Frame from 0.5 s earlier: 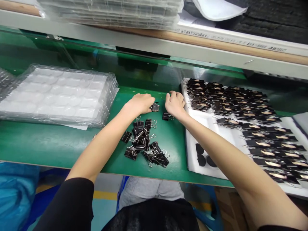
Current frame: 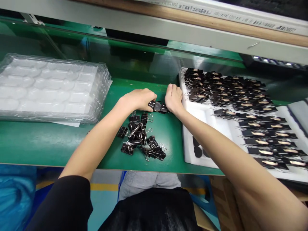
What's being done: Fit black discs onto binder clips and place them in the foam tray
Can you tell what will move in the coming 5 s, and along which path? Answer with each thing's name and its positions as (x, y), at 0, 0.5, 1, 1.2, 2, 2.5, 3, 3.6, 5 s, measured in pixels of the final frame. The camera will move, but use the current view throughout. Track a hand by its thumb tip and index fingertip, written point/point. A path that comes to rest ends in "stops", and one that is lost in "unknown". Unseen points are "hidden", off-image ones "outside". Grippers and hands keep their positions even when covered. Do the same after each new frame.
black binder clip: (152, 105) (154, 105) (169, 106) (185, 116) (229, 119) hidden hidden hidden hidden
black binder clip: (164, 109) (163, 108) (178, 104) (203, 114) (243, 122) hidden hidden hidden hidden
gold case with black disc: (157, 107) (158, 107) (174, 104) (196, 114) (236, 120) hidden hidden hidden hidden
round gold case: (90, 135) (90, 135) (90, 135) (90, 135) (90, 135) (90, 135) (98, 138) (155, 98) (154, 100)
black disc: hidden hidden hidden hidden hidden hidden (203, 136) (162, 102) (154, 99)
left hand: (151, 110)/(151, 105) (153, 111)/(153, 106) (173, 103)/(155, 112) (178, 106)/(164, 113) (161, 105)/(156, 104) (126, 95)/(127, 88) (102, 142)/(95, 138) (156, 106)/(156, 96) (156, 104)/(155, 101)
right hand: (171, 84)/(167, 86) (171, 82)/(166, 85) (171, 110)/(167, 103) (201, 116)/(195, 113) (234, 120)/(231, 118) (198, 151)/(192, 138) (209, 140)/(200, 135) (167, 104)/(160, 105) (169, 84)/(163, 81)

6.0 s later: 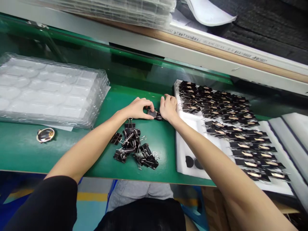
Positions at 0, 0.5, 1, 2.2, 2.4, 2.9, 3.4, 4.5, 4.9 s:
round gold case: (152, 114) (153, 114) (149, 110) (149, 106) (149, 106) (148, 106) (149, 108) (153, 110) (152, 110)
black disc: (152, 113) (153, 114) (149, 109) (150, 106) (150, 105) (149, 105) (150, 108) (153, 110) (152, 109)
black binder clip: (159, 116) (158, 115) (154, 106) (146, 102) (145, 102) (145, 104) (144, 104) (149, 106) (148, 106)
left hand: (153, 118)/(152, 113) (154, 119)/(154, 114) (155, 113)/(151, 104) (148, 104)/(145, 100) (149, 101)/(144, 99) (139, 93)/(140, 96) (142, 93)/(138, 102) (151, 95)/(144, 102) (148, 98)/(143, 105)
right hand: (162, 97)/(164, 95) (162, 97)/(164, 96) (156, 107)/(154, 106) (163, 108)/(165, 115) (162, 110)/(165, 118) (159, 89)/(161, 92) (167, 91)/(164, 94) (167, 91)/(164, 95) (172, 84)/(162, 89)

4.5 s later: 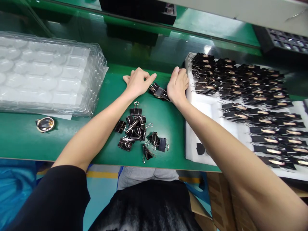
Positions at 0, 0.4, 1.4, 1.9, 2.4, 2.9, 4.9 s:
round gold case: (159, 92) (158, 92) (290, 80) (247, 119) hidden hidden hidden
black disc: (159, 92) (158, 92) (293, 77) hidden hidden hidden hidden
black binder clip: (154, 89) (153, 89) (269, 80) (233, 119) (238, 119) hidden hidden
black binder clip: (165, 96) (163, 95) outside (257, 125) hidden hidden hidden
round gold case: (46, 124) (46, 124) (46, 124) (46, 124) (46, 124) (46, 124) (125, 99)
left hand: (156, 73)/(147, 84) (152, 78)/(146, 87) (144, 68)/(147, 73) (145, 69)/(147, 75) (145, 69)/(147, 76) (139, 67)/(143, 73) (131, 105)/(125, 79)
right hand: (177, 67)/(172, 73) (184, 56)/(170, 65) (282, 89)/(266, 89) (244, 124)/(238, 120) (241, 124)/(237, 117) (163, 162)/(161, 125) unknown

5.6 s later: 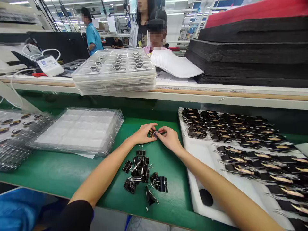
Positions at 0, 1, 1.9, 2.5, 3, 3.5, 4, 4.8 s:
round gold case: (152, 133) (154, 133) (153, 135) (157, 136) (159, 135) (160, 137) (155, 137) (154, 137)
black binder clip: (141, 153) (147, 148) (164, 139) (162, 139) (163, 138) (162, 139) (157, 133) (156, 134)
left hand: (156, 139)/(158, 126) (152, 131)/(155, 126) (156, 140)/(158, 127) (157, 140)/(160, 127) (161, 141)/(162, 128) (160, 142)/(164, 129) (159, 140)/(164, 130) (158, 139)/(162, 133)
right hand: (157, 133)/(158, 133) (146, 150)/(142, 147) (166, 119)/(167, 120) (168, 123)/(170, 121) (169, 123)/(170, 122) (169, 122)/(169, 122) (151, 166)/(151, 163) (163, 157)/(163, 157)

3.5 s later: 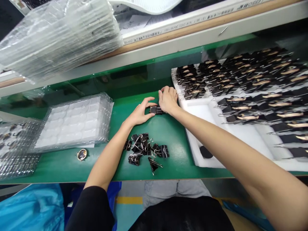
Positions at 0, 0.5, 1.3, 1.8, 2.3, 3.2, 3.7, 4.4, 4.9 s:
round gold case: (153, 110) (148, 111) (147, 111) (148, 112) (149, 110) (152, 112) (154, 110) (155, 109) (147, 107)
black disc: (153, 110) (148, 110) (147, 111) (148, 112) (149, 110) (152, 112) (154, 110) (155, 108) (147, 106)
black binder clip: (158, 110) (151, 106) (150, 107) (145, 107) (145, 107) (147, 112) (149, 111) (151, 111) (143, 110)
black binder clip: hidden hidden (161, 133) (160, 114) (158, 109) (162, 108) (162, 108) (160, 106) (152, 104)
left hand: (154, 115)/(155, 99) (153, 113)/(156, 101) (151, 112)/(155, 105) (148, 118)/(149, 102) (148, 114)/(147, 104) (151, 117)/(146, 109) (154, 115)/(149, 110) (156, 114)/(150, 110) (141, 98)/(147, 113)
right hand: (160, 90)/(161, 91) (148, 139)/(148, 137) (157, 128)/(158, 128) (168, 106)/(165, 103) (159, 97)/(164, 102) (153, 87)/(154, 85) (157, 85)/(157, 85) (156, 83)/(156, 87) (153, 111)/(152, 104)

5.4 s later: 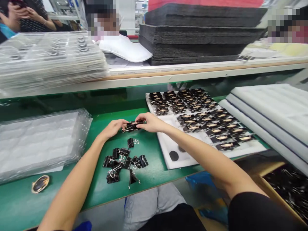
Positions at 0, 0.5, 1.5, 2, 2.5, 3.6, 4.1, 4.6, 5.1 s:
round gold case: (134, 125) (204, 133) hidden hidden hidden hidden hidden hidden hidden
black disc: (134, 124) (204, 131) hidden hidden hidden hidden hidden hidden hidden
black binder clip: (129, 127) (197, 134) hidden hidden hidden hidden hidden hidden hidden
black binder clip: (139, 124) (211, 131) hidden hidden hidden hidden hidden hidden hidden
round gold case: (41, 184) (41, 184) (41, 184) (43, 188) (114, 134) (128, 126) (129, 128) (129, 127) (130, 133)
black disc: (184, 148) (184, 148) hidden hidden hidden (129, 126) (129, 127) (129, 126) (130, 133)
black binder clip: (130, 142) (130, 142) (130, 142) (130, 142) (130, 142) (130, 142) (130, 142) (139, 133) (139, 132)
left hand: (127, 121)/(129, 126) (125, 117)/(128, 120) (122, 120)/(124, 120) (55, 179)/(33, 181) (117, 140)/(113, 126) (131, 130)/(129, 127) (131, 130)/(129, 129) (130, 130)/(127, 130) (133, 137)/(128, 135)
right hand: (138, 125)/(137, 123) (206, 133)/(204, 131) (186, 150)/(179, 151) unknown

